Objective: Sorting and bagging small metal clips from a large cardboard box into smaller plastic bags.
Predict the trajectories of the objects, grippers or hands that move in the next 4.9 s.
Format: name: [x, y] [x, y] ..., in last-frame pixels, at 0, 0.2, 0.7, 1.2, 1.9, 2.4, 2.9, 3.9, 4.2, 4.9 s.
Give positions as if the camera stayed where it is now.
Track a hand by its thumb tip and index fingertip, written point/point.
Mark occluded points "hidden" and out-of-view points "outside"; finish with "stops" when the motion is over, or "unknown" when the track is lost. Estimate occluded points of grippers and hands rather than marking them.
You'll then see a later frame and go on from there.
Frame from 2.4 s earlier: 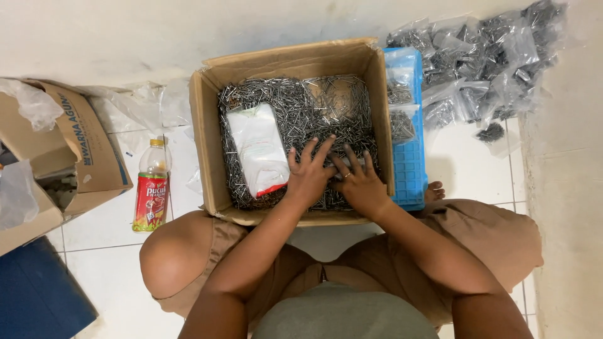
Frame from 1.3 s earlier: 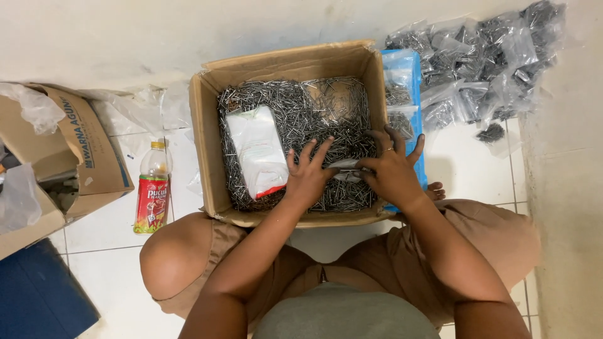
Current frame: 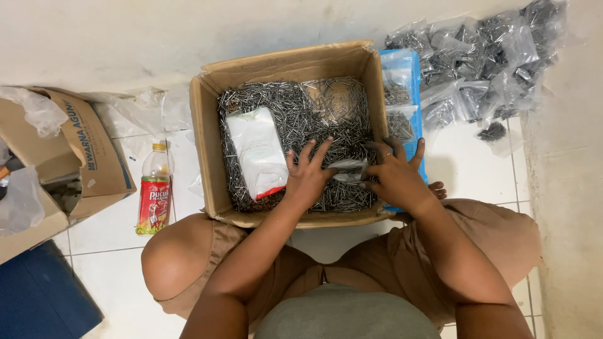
right hand: [366, 184]/[369, 182] [367, 177]/[369, 175] [362, 169]/[365, 166] [361, 173]/[362, 167] [360, 173]/[358, 168] [362, 187]/[361, 182] [359, 185]/[357, 182] [360, 190]/[359, 188] [364, 191]/[361, 188] [357, 175]/[358, 171]

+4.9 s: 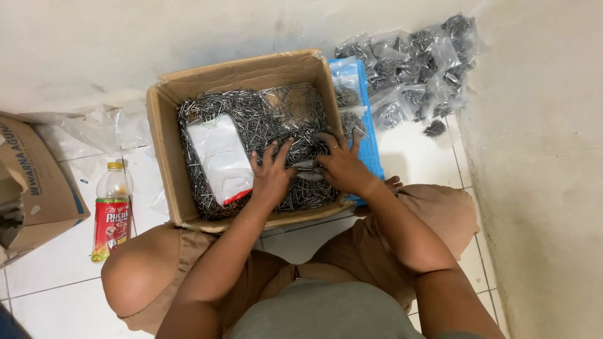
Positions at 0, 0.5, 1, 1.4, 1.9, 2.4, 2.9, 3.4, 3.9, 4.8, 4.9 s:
right hand: [318, 170]/[319, 166] [318, 171]/[320, 168] [317, 171]/[319, 167] [319, 170]/[322, 167] [327, 175]/[328, 168] [328, 172]/[331, 168] [319, 171]/[321, 165] [318, 171]/[317, 167] [320, 173]/[320, 171] [315, 180]/[316, 176] [317, 191]/[317, 187]

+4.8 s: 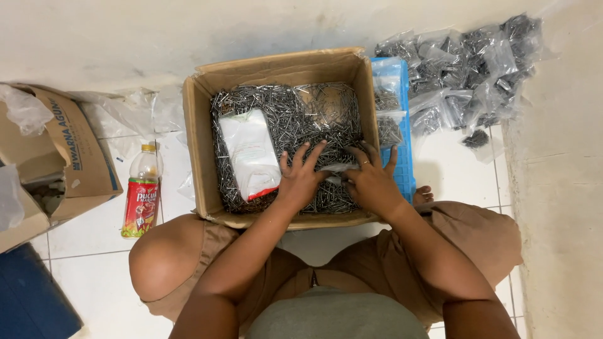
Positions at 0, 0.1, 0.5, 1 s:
right hand: [346, 184]/[347, 179] [346, 195]/[346, 191] [351, 197]/[352, 196] [346, 202]/[346, 197]

